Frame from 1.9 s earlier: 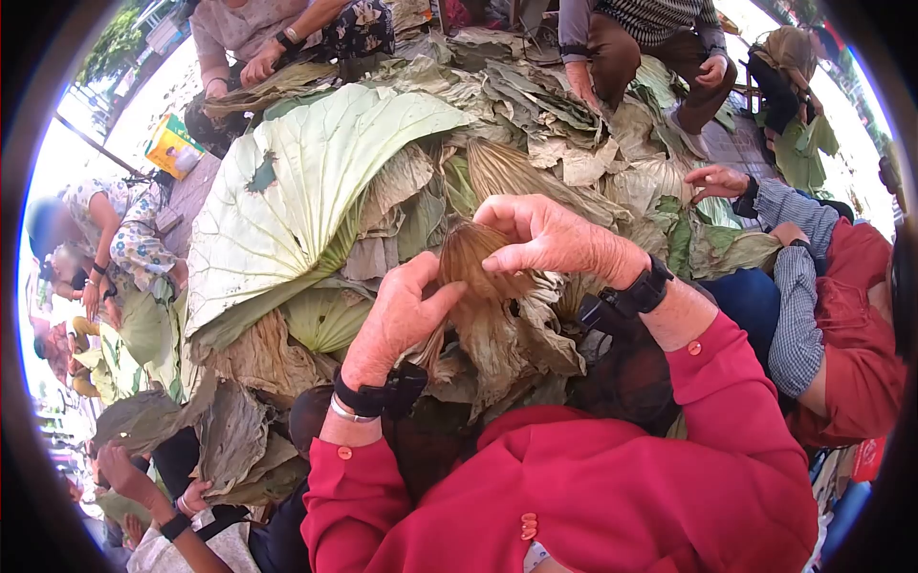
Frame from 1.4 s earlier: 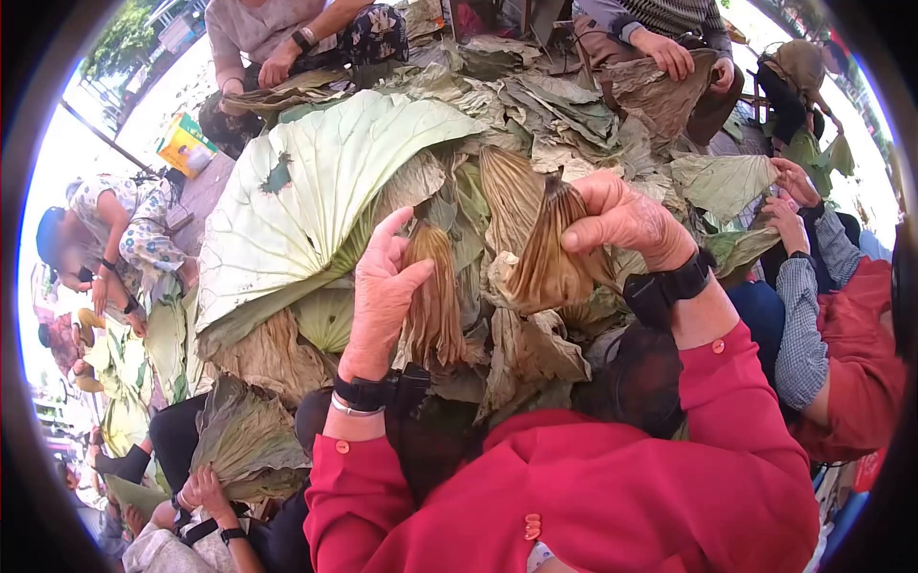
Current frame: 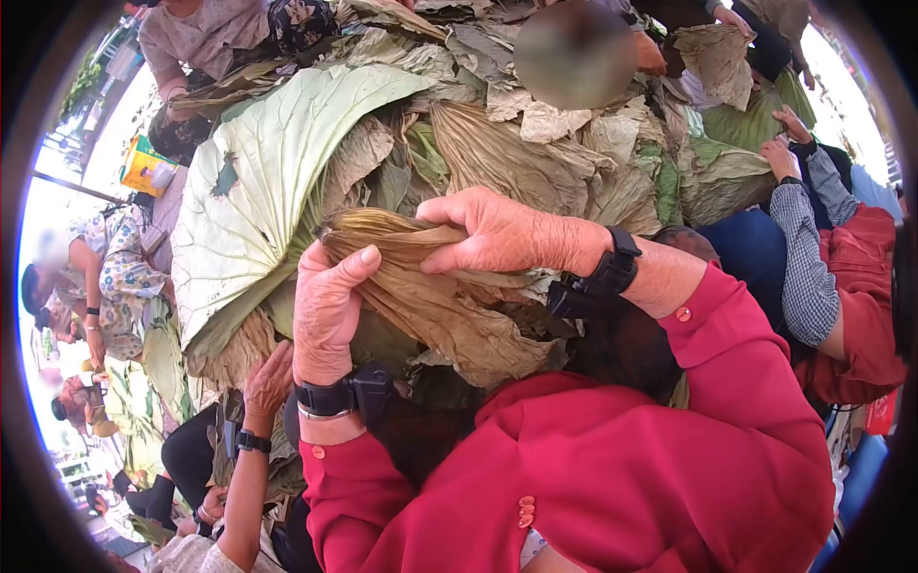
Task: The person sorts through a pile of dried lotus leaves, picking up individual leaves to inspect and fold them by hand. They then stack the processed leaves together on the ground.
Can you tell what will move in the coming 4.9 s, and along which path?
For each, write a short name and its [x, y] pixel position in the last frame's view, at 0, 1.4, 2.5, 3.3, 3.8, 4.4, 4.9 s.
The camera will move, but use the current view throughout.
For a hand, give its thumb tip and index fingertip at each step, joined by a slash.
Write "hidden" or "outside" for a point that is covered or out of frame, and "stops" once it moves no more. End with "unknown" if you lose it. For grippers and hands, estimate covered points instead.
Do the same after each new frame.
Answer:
bundle of dried brown lotus leaves: [430, 294] [329, 325] [430, 334] [442, 356] [431, 430] [423, 442] [431, 440]
ragged brown dried lotus leaf: hidden [509, 306] [486, 326] hidden hidden hidden hidden
large pleated green lotus leaf: hidden hidden [317, 265] [317, 265] [314, 284] [188, 299] [383, 114]
left hand: [369, 251]/[366, 220] [232, 295]/[214, 274] [394, 244]/[406, 225] [403, 288]/[407, 259] [445, 428]/[455, 402] [428, 442]/[445, 417] [434, 440]/[450, 414]
right hand: [430, 272]/[421, 243] [486, 278]/[476, 279] [411, 257]/[394, 231] [420, 292]/[419, 289] [391, 351]/[359, 354] [174, 241]/[186, 223] [397, 86]/[385, 51]

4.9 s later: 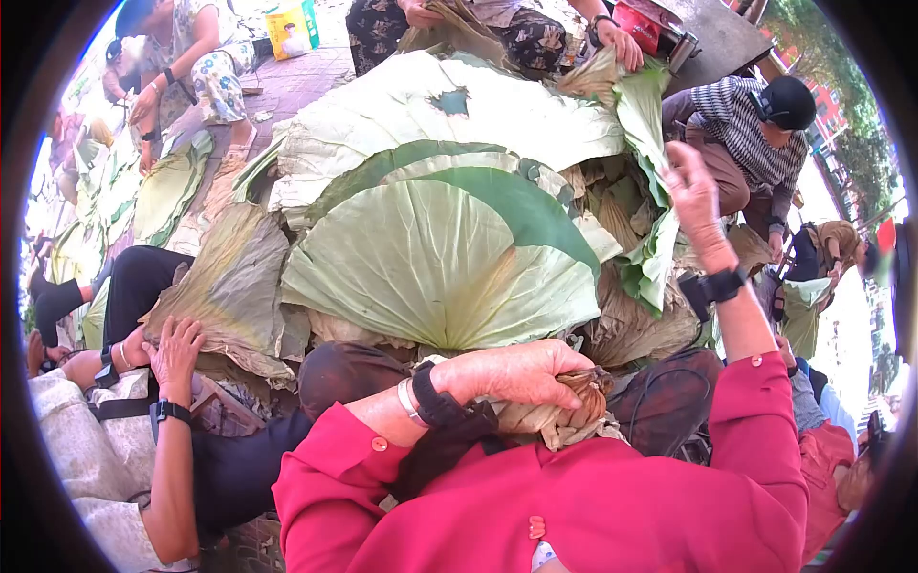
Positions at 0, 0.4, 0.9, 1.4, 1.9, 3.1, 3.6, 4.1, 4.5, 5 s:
bundle of dried brown lotus leaves: [562, 411] [558, 401] [552, 409] [543, 340] [485, 199] [458, 235] [414, 229] [471, 208] [550, 243] [547, 172]
large pleated green lotus leaf: [648, 179] [681, 252] stops
folded pale green lotus leaf: [438, 261] [433, 252] [441, 242] [658, 162] hidden hidden hidden hidden hidden hidden
torn tan dried lotus leaf: hidden hidden hidden hidden hidden hidden [555, 378] [606, 346] [670, 352] [706, 329]
left hand: [576, 409]/[593, 392] [577, 401]/[592, 374] [576, 407]/[589, 391] [509, 302]/[522, 271] [329, 151]/[345, 125] [239, 283]/[256, 225] [274, 177]/[312, 148] [339, 155]/[358, 132] [488, 158]/[475, 122] [454, 98]/[418, 85]
right hand: [665, 174]/[673, 151] [475, 340]/[460, 324] [472, 282]/[471, 271] [711, 143]/[698, 143] [510, 356]/[504, 355] [692, 138]/[682, 127] [580, 387]/[578, 368] [611, 323]/[612, 318] [688, 342]/[676, 336] [750, 312]/[740, 293]

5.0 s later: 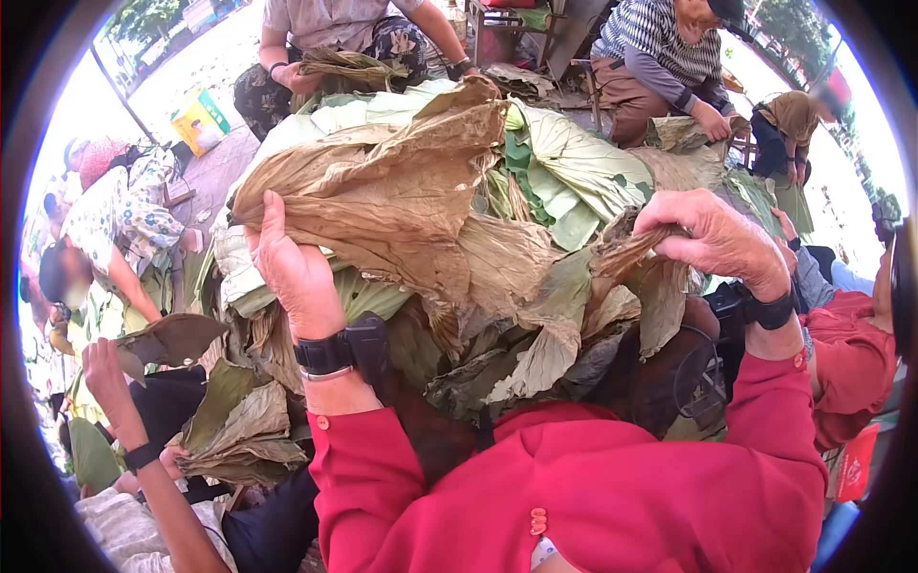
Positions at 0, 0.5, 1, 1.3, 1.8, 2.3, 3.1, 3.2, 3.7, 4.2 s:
bundle of dried brown lotus leaves: [387, 201] [401, 209] [504, 292] [495, 304] [489, 300] [428, 220] [421, 200] [425, 199] [424, 202] [419, 209]
torn tan dried lotus leaf: [617, 286] [577, 316] [518, 292] hidden hidden hidden hidden hidden hidden hidden
olive-brown fan-shaped lotus leaf: hidden hidden hidden hidden hidden [520, 373] [540, 339] [542, 332] [595, 302] [632, 217]
left hand: [268, 192]/[250, 186] [319, 185]/[299, 171] [450, 207]/[461, 189] [458, 220]/[459, 188] [442, 216]/[441, 194] [294, 199]/[297, 190] [301, 201]/[305, 189] [305, 202]/[307, 192] stops
right hand: [669, 246]/[646, 231] [624, 292]/[599, 285] [488, 226]/[455, 200] [481, 220]/[448, 185] [470, 194]/[454, 176] [563, 340]/[561, 330] [556, 308]/[546, 288] [573, 303]/[558, 280] [649, 286]/[621, 236] [698, 183]/[701, 169]

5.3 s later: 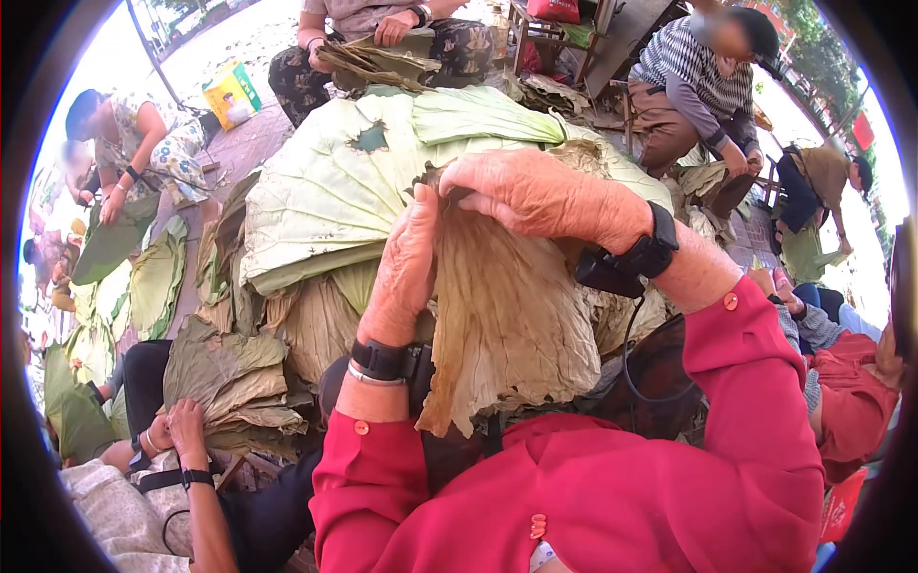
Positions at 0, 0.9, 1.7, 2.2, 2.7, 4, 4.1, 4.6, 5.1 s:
bundle of dried brown lotus leaves: [502, 308] [427, 253] [429, 228] [475, 242] [469, 258] [406, 216] [412, 212] [469, 199] [493, 252]
golden-brown dried lotus leaf: hidden [506, 350] [594, 301] [659, 267] [488, 267] hidden hidden hidden hidden
gray-green dried lotus leaf: hidden hidden hidden hidden hidden [530, 354] [548, 335] [628, 180] hidden
left hand: [434, 190]/[459, 176] [302, 191]/[315, 181] [313, 198]/[325, 190] [412, 199]/[400, 173] [407, 202]/[429, 185] [298, 200]/[316, 184] [300, 204]/[315, 187] [396, 193]/[374, 168] [431, 197]/[424, 173]
right hand: [471, 213]/[455, 194] [527, 375]/[520, 361] [624, 287]/[611, 268] [691, 246]/[661, 204] [489, 213]/[497, 202] [558, 322]/[554, 321] [593, 299]/[580, 291] [672, 189]/[645, 171] [491, 162]/[474, 148]

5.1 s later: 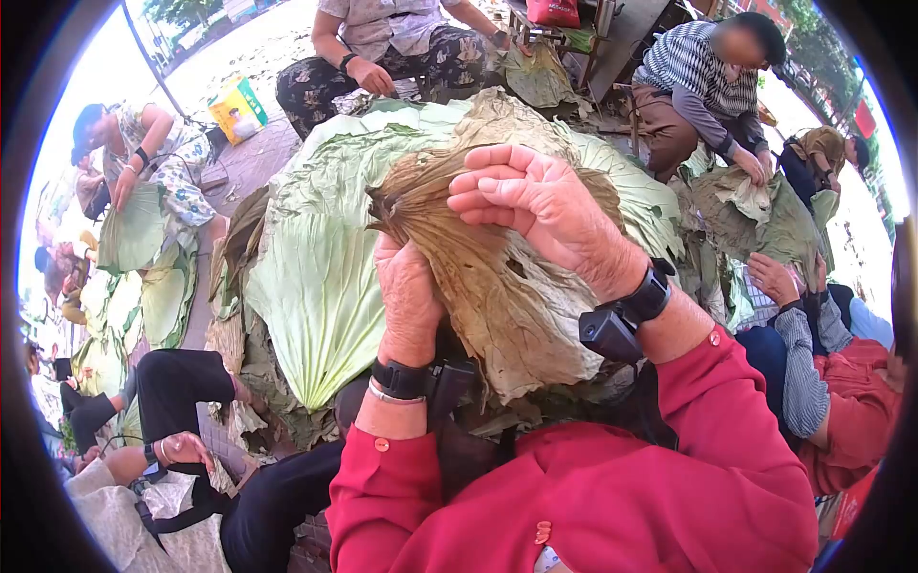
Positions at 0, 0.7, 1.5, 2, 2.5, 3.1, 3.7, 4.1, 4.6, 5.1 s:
bundle of dried brown lotus leaves: [495, 272] [497, 272] [420, 176] [401, 211] [414, 206] [488, 216] [579, 191] [582, 194] [502, 173] [399, 176]
wrinkled green-brown lotus leaf: hidden hidden [566, 301] [553, 282] [587, 266] [683, 174] [579, 191] hidden hidden hidden
left hand: [430, 219]/[423, 194] [429, 218]/[422, 200] [281, 161]/[313, 147] [284, 206]/[304, 197] [287, 202]/[306, 192] [392, 172]/[383, 159] [508, 181]/[498, 159] [514, 175]/[517, 159] [365, 168]/[381, 156] [274, 220]/[292, 208]
right hand: [488, 184]/[470, 169] [526, 212]/[513, 185] [599, 292]/[596, 287] [551, 232]/[562, 227] [594, 199]/[594, 198] [723, 166]/[714, 148] [567, 258]/[572, 242] [556, 255]/[551, 233] [569, 273]/[562, 248] [606, 277]/[606, 275]

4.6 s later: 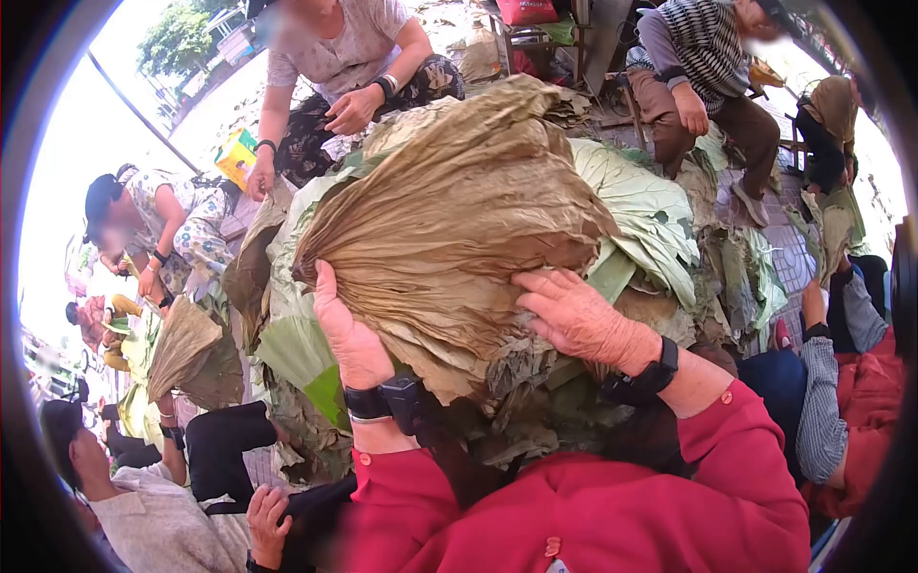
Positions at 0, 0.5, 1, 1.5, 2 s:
bundle of dried brown lotus leaves: [452, 236] [375, 239] [386, 250] [385, 246] [434, 267]
curled brown dried lotus leaf: hidden [602, 341] [610, 337] [549, 392] [569, 355]
left hand: [323, 259]/[340, 238] [266, 304]/[284, 285] [272, 291]/[290, 263] [275, 289]/[290, 264] [325, 264]/[323, 239]
right hand: [538, 324]/[526, 302] [600, 306]/[601, 302] [602, 385]/[600, 379] [567, 349]/[559, 332] [615, 311]/[584, 283]

